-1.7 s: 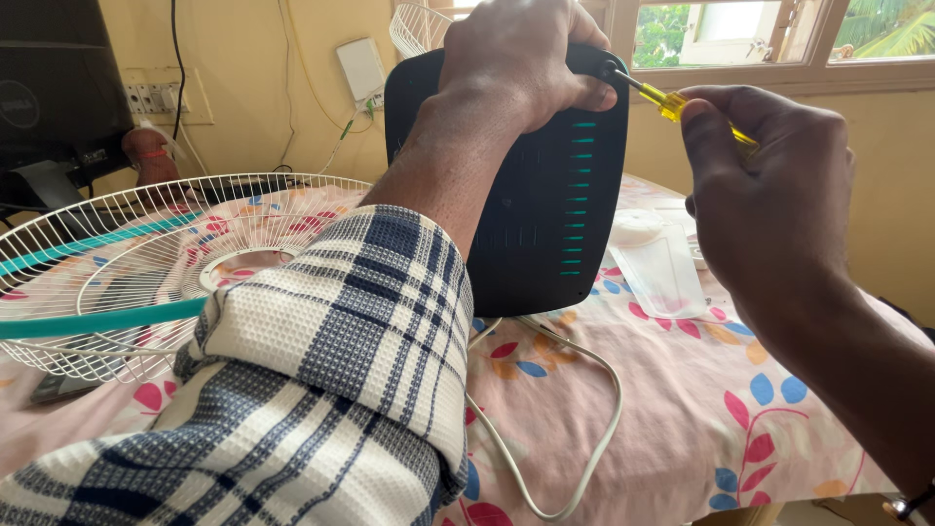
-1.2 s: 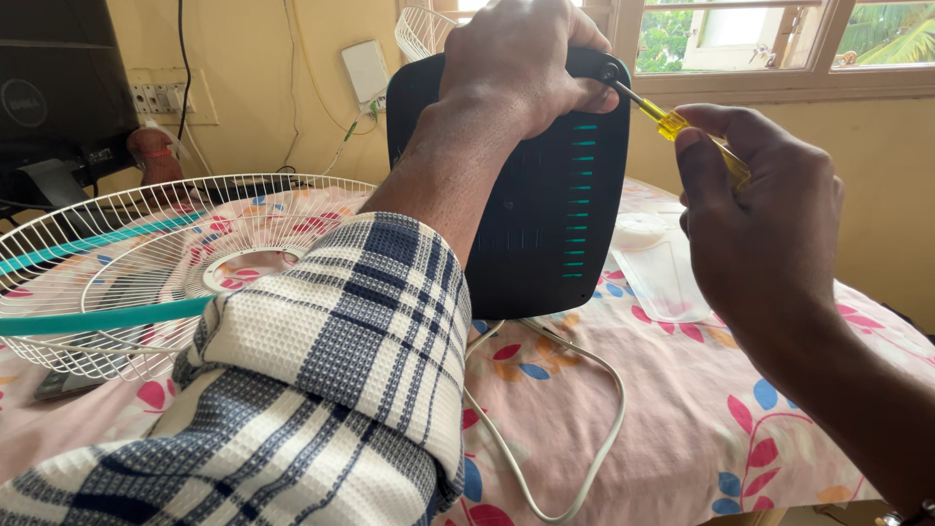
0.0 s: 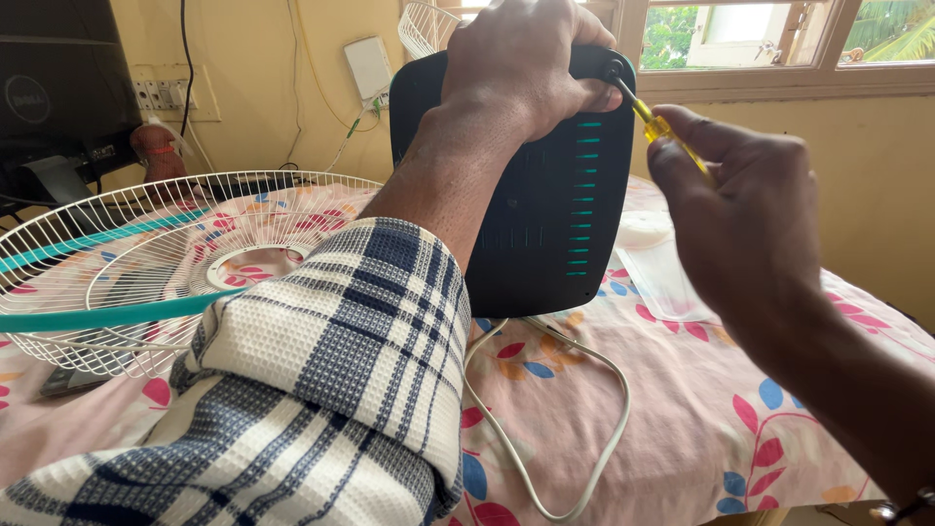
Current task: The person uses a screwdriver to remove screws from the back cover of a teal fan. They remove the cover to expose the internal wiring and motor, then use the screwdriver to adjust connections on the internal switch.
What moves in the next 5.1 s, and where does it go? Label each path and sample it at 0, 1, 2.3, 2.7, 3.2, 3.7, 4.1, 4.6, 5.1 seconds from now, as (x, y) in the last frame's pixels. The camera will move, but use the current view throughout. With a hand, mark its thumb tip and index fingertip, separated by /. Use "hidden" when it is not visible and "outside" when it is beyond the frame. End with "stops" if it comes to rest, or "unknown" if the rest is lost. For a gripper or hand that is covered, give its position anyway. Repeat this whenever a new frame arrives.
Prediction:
yellow-handled screwdriver: (659, 130) (673, 120) (663, 116) (673, 114) (666, 121) (664, 144) (668, 135) (657, 105) (698, 108)
teal fan with black base cover: (532, 190) (525, 190) (504, 186) (513, 185) (516, 188) (517, 186) (517, 188) stops
left hand: (616, 99)/(606, 42) (604, 97)/(591, 40) (539, 127)/(483, 55) (509, 117)/(461, 68) (524, 124)/(469, 56) (528, 123)/(471, 60) (527, 125)/(468, 60) (524, 121)/(477, 53) (527, 129)/(478, 53)
right hand: (663, 149)/(670, 110) (679, 133)/(687, 86) (671, 132)/(648, 138) (694, 111)/(658, 109) (672, 144)/(655, 123) (671, 169)/(652, 142) (675, 159)/(663, 133) (670, 139)/(665, 101) (657, 100)/(655, 88)

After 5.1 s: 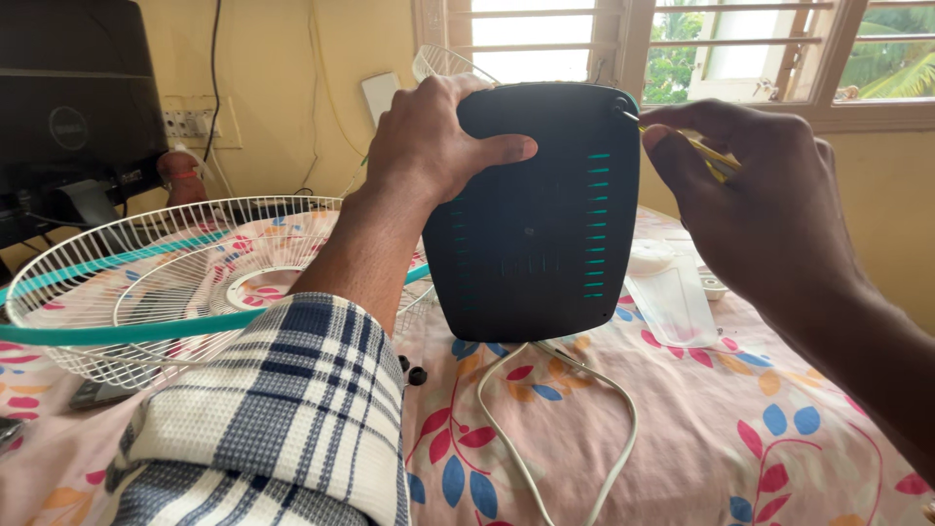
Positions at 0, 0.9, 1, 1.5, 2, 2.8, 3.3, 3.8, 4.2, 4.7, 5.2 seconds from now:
yellow-handled screwdriver: (690, 143) (693, 132) (711, 143) (688, 134) (685, 141) (683, 145) (674, 136) (674, 136) (676, 130) (684, 137) (675, 145)
right hand: (652, 137)/(651, 125) (666, 140)/(688, 113) (672, 132)/(683, 131) (673, 139)/(674, 124) (672, 147)/(666, 132) (672, 152)/(670, 144) (666, 151)/(659, 117) (693, 146)/(668, 124) (686, 144)/(678, 119) (682, 157)/(696, 114) (691, 159)/(663, 173)

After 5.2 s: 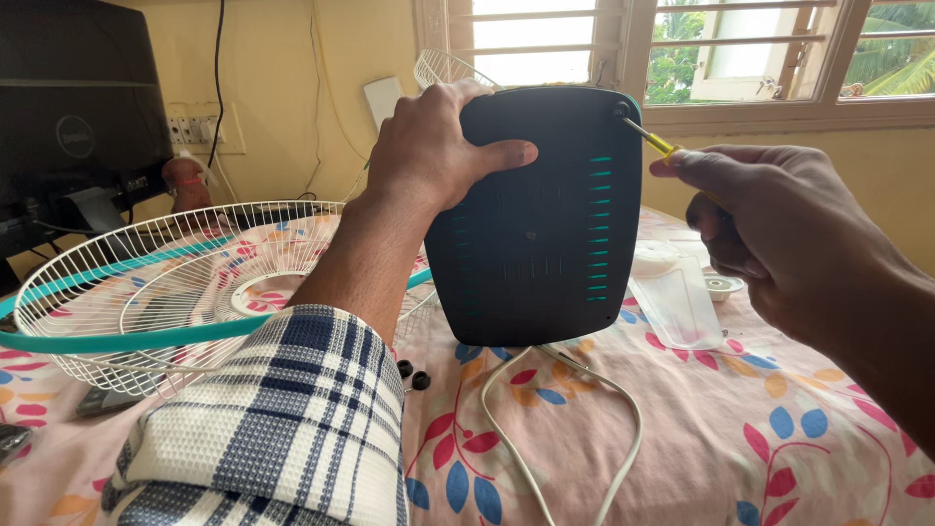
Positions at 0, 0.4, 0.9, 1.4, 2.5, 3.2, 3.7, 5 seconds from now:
yellow-handled screwdriver: (673, 150) (677, 148) (668, 144) (675, 147) (689, 175) (670, 138) (666, 151) (685, 150)
left hand: (536, 163)/(490, 106) (536, 162)/(492, 106) (533, 164)/(488, 106) (535, 163)/(492, 105) (540, 160)/(489, 98) (583, 150)/(513, 124) (583, 148)/(523, 117) (587, 151)/(520, 115)
right hand: (690, 164)/(662, 178) (688, 146)/(668, 161) (690, 160)/(666, 161) (703, 158)/(680, 165) (705, 165)/(666, 172) (677, 149)/(668, 134) (664, 168)/(652, 131) (673, 160)/(672, 134)

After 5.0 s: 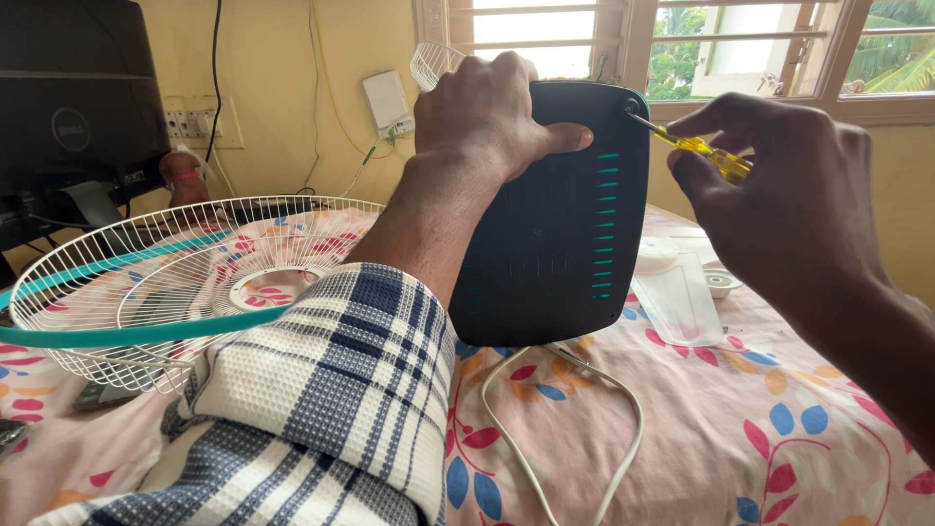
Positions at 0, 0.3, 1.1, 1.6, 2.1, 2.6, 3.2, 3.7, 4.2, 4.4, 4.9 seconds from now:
yellow-handled screwdriver: (692, 145) (685, 163) (680, 160) (677, 146) (683, 135) (695, 128) (694, 137) (693, 146) (688, 151) (688, 151) (692, 131)
left hand: (592, 145)/(524, 108) (590, 146)/(521, 109) (618, 126)/(516, 127) (617, 131)/(516, 123) (612, 135)/(517, 117) (608, 135)/(515, 122) (618, 124)/(514, 123) (619, 121)/(515, 113) (619, 122)/(515, 116) (617, 125)/(514, 119) (617, 133)/(518, 103)
right hand: (680, 155)/(679, 128) (682, 181)/(684, 141) (690, 175)/(680, 147) (679, 155)/(661, 129) (694, 142)/(667, 114) (701, 133)/(687, 127) (695, 160)/(699, 126) (696, 162)/(704, 148) (696, 168)/(700, 162) (692, 165)/(701, 151) (689, 140)/(700, 131)

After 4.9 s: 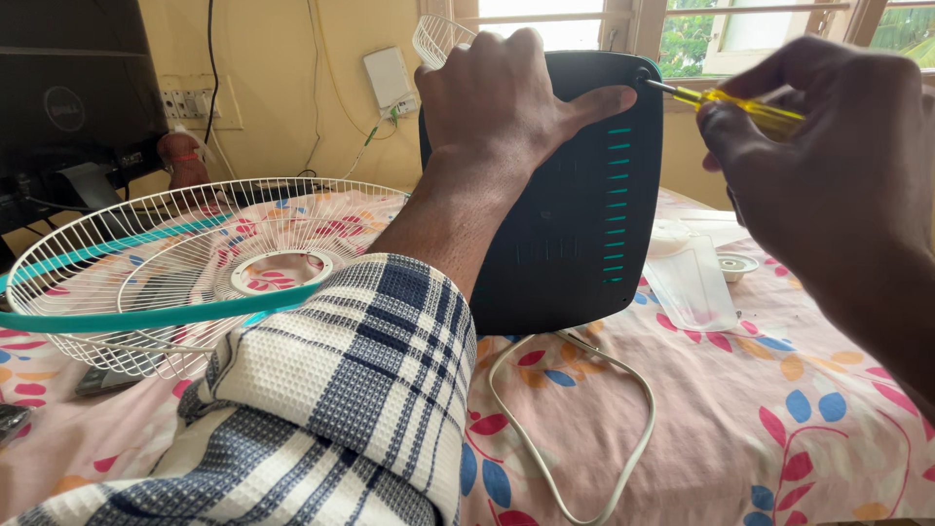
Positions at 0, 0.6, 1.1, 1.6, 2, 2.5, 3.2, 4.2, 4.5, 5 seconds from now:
yellow-handled screwdriver: (716, 99) (713, 110) (705, 106) (697, 110) (700, 132) (702, 104) (702, 122) (704, 115) (701, 148) (688, 115)
left hand: (632, 104)/(526, 73) (633, 99)/(523, 73) (630, 93)/(522, 84) (632, 96)/(520, 78) (628, 95)/(517, 86) (635, 98)/(522, 87) (639, 98)/(523, 93) (638, 97)/(527, 79) (633, 103)/(524, 87) (630, 108)/(524, 92)
right hand: (712, 109)/(723, 100) (713, 119)/(717, 109) (685, 116)/(696, 100) (702, 119)/(731, 106) (723, 116)/(687, 136) (707, 121)/(701, 100) (726, 102)/(686, 134) (682, 132)/(696, 105) (707, 137)/(680, 146) (706, 127)/(690, 119)

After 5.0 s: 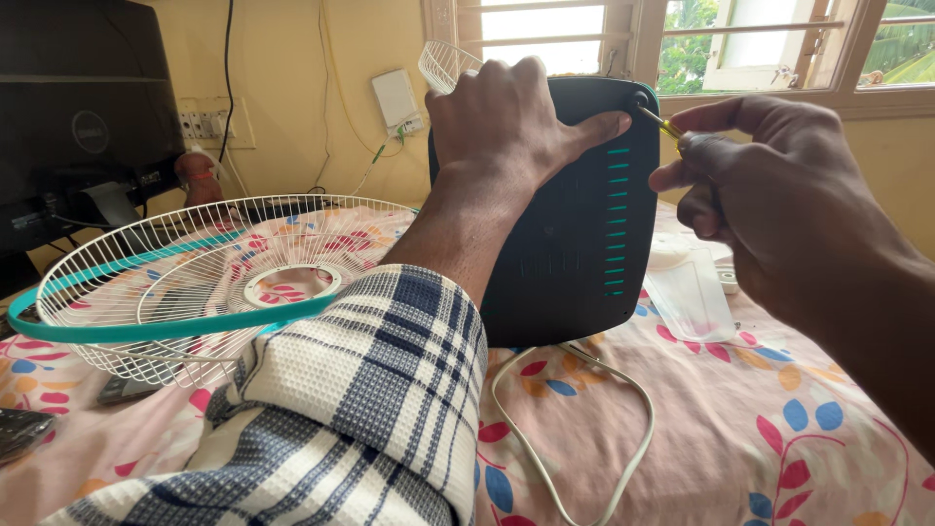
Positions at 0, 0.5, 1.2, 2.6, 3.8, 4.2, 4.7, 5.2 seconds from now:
yellow-handled screwdriver: (681, 137) (697, 146) (693, 152) (686, 165) (689, 145) (687, 134) (695, 153) (707, 157)
left hand: (627, 130)/(527, 115) (634, 116)/(530, 119) (634, 118)/(529, 99) (627, 115)/(525, 101) (641, 113)/(533, 99) stops
right hand: (698, 149)/(683, 140) (681, 157)/(675, 114) (709, 166)/(696, 157) (682, 188)/(684, 155) (693, 130)/(686, 160) (695, 134)/(678, 153) (680, 168)/(689, 149) (709, 142)/(689, 169)

